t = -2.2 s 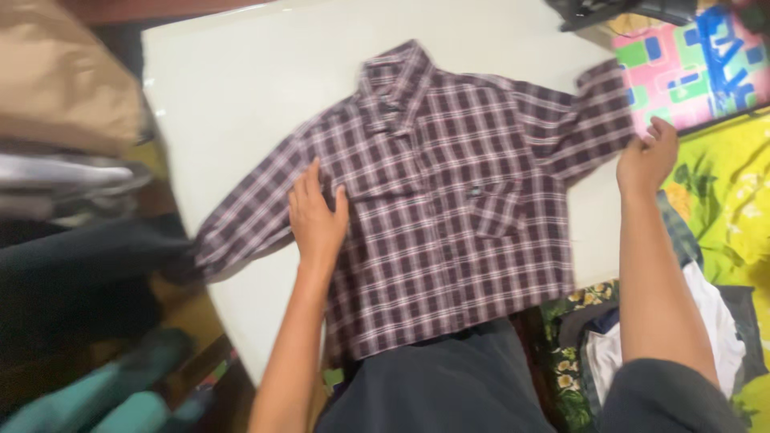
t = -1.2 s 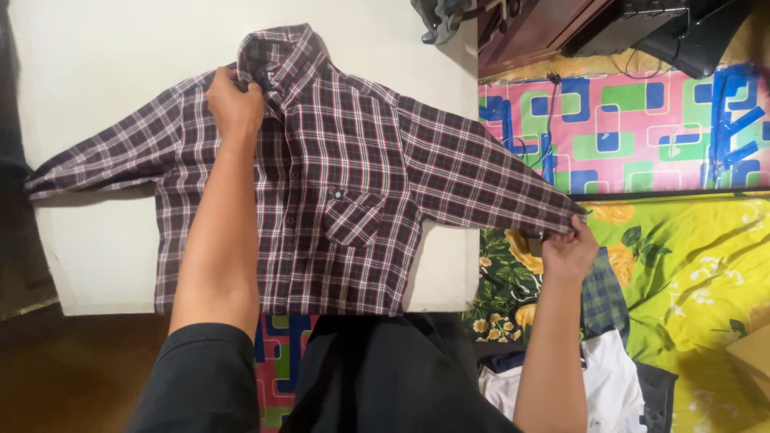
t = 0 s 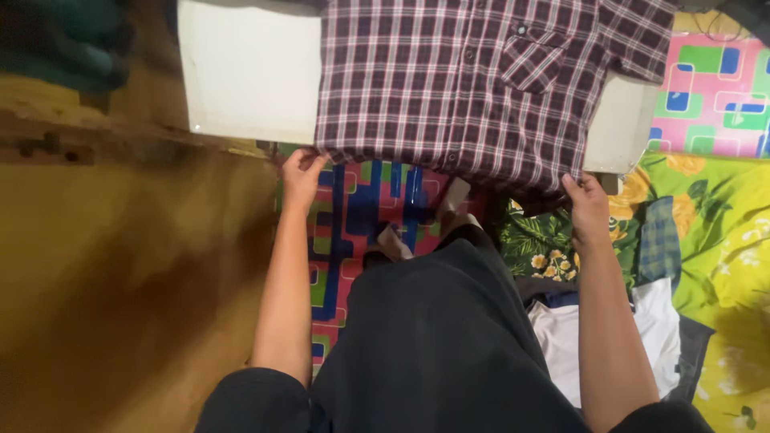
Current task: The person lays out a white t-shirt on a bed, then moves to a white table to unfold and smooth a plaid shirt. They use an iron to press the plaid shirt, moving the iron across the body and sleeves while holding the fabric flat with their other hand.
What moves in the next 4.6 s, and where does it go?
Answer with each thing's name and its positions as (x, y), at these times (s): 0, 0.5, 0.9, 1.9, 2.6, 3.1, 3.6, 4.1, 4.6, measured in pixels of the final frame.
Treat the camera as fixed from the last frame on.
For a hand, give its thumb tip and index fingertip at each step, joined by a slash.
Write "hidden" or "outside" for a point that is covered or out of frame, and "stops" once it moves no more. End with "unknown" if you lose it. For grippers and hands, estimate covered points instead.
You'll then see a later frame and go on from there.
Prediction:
maroon plaid shirt: (463, 54) (478, 53) (467, 9) outside (440, 12) (428, 33) (430, 15) (429, 52) (427, 62)
left hand: (327, 162)/(318, 163) (260, 121)/(258, 118) outside outside outside outside outside outside outside
right hand: (565, 182)/(565, 171) (539, 148)/(567, 142) outside outside outside outside outside outside outside

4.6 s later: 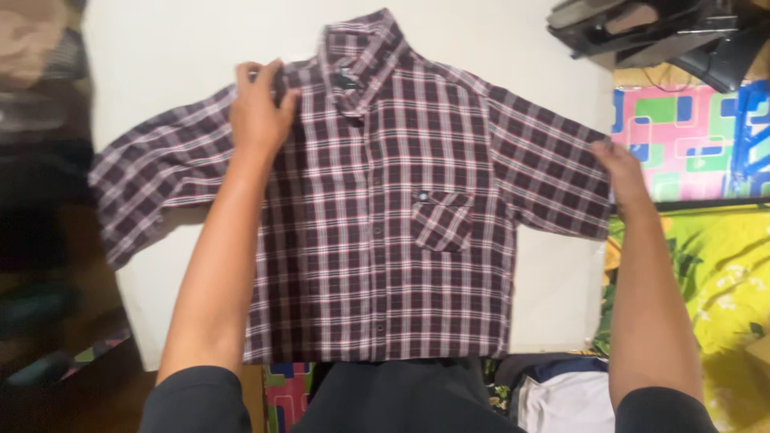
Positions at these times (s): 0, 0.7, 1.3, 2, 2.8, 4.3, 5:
maroon plaid shirt: (375, 223) (370, 221) (355, 220) (361, 223) (377, 219) (372, 229) (372, 295)
left hand: (290, 92)/(273, 67) (284, 76)/(272, 51) (370, 90)/(347, 50) (107, 258)/(94, 240) (94, 174)/(91, 165) (270, 364)/(259, 357) (265, 396)/(269, 393)
right hand: (602, 149)/(603, 144) (614, 132)/(611, 151) (634, 165)/(642, 175) (333, 268)/(320, 234) (206, 244)/(213, 194) (499, 353)/(515, 333) (498, 378)/(496, 371)

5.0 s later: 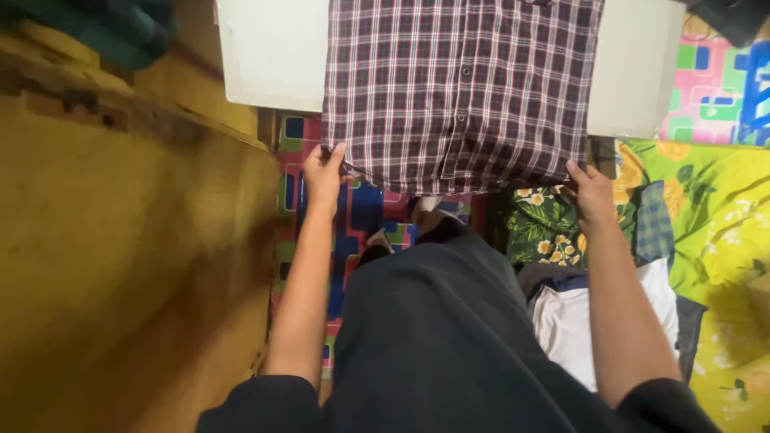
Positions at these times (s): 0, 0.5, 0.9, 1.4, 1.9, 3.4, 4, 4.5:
maroon plaid shirt: (463, 60) (470, 48) outside outside outside outside outside outside
left hand: (343, 149)/(343, 153) (350, 162)/(346, 167) (408, 80)/(401, 43) outside outside outside outside outside
right hand: (571, 169)/(567, 169) (567, 180)/(570, 181) (525, 94)/(550, 61) outside outside outside outside outside

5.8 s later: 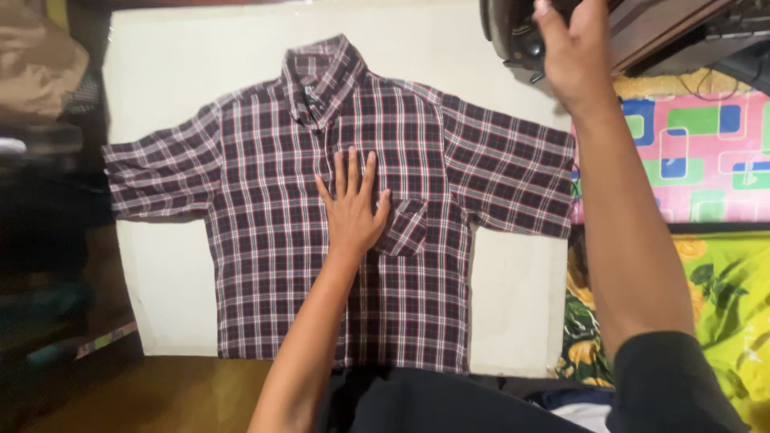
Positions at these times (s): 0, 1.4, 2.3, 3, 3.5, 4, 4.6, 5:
black and metal clothes iron: (527, 30) (409, 140) (442, 140) (439, 147) (404, 146) (411, 118) (415, 237) (424, 255)
left hand: (386, 193)/(368, 155) (274, 243)/(245, 216) (273, 244)/(246, 217) (272, 239)/(245, 210) (273, 242)/(245, 215) (271, 247)/(243, 220) (312, 255)/(303, 226) (332, 266)/(319, 234)
right hand: (540, 6)/outside (357, 135)/(382, 138) (411, 131)/(432, 139) (400, 144)/(419, 154) (363, 140)/(384, 147) (369, 98)/(395, 105) (369, 260)/(390, 264) (384, 274)/(403, 278)

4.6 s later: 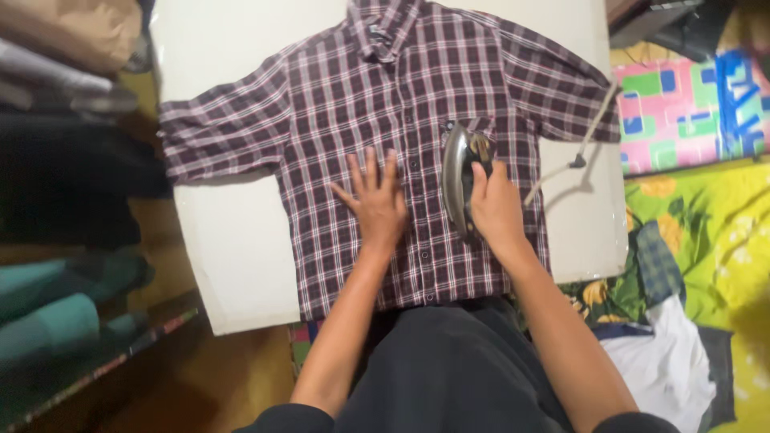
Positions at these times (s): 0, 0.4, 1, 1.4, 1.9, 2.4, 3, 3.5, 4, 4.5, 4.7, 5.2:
black and metal clothes iron: (467, 178) (479, 195) (517, 236) (524, 243) (527, 254) (518, 256) (497, 281) (480, 278) (472, 249) (474, 256) (471, 284) (457, 264)
left hand: (400, 185)/(392, 154) (421, 192)/(408, 160) (430, 217)/(428, 181) (457, 253)/(446, 223) (452, 280)/(436, 254) (445, 304)/(428, 277) (435, 316)/(426, 284) (432, 326)/(417, 291) (426, 338)/(414, 298) (427, 339)/(427, 300) (428, 340)/(425, 302) (423, 341)/(420, 304)
right hand: (476, 165)/(487, 172) (490, 176)/(501, 183) (523, 216)/(535, 221) (530, 229)/(540, 231) (531, 240)/(539, 238) (528, 241)/(538, 240) (506, 261)/(517, 259) (485, 257)/(496, 254) (476, 233)/(488, 226) (481, 239)/(493, 242) (476, 262)/(488, 262) (459, 239)/(472, 236)

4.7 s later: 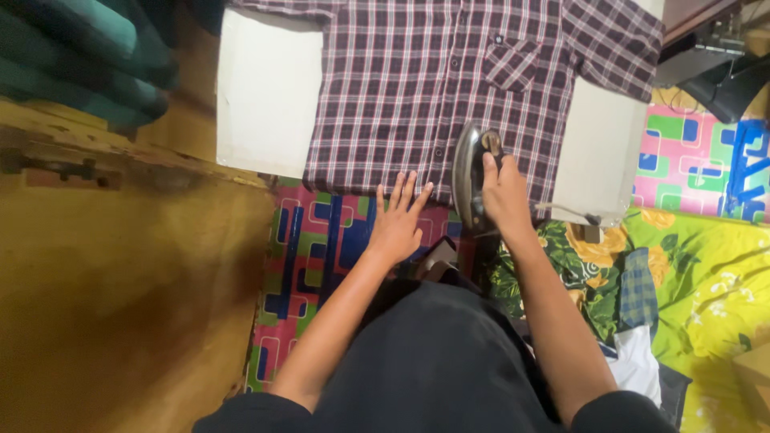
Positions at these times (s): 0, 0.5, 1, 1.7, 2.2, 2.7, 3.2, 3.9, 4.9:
maroon plaid shirt: (448, 75) (448, 75) (448, 75) (448, 75) (448, 75) (433, 101) (431, 122) (437, 121) (435, 117)
black and metal clothes iron: (476, 177) (469, 155) (473, 123) (481, 182) (536, 157) (537, 153) (524, 163) (461, 221) (535, 267)
left hand: (417, 228)/(428, 183) (413, 226)/(423, 183) (413, 226)/(424, 183) (414, 231)/(421, 182) (414, 230)/(412, 192) (411, 212)/(427, 193) (440, 230)/(448, 226) (424, 246)/(447, 245) (421, 246)/(442, 243)
right hand: (490, 150)/(498, 162) (481, 122)/(491, 133) (483, 99)/(495, 111) (494, 165)/(506, 179) (554, 131)/(561, 147) (548, 131)/(557, 145) (530, 150)/(539, 158) (469, 203)/(483, 207) (549, 254)/(559, 266)

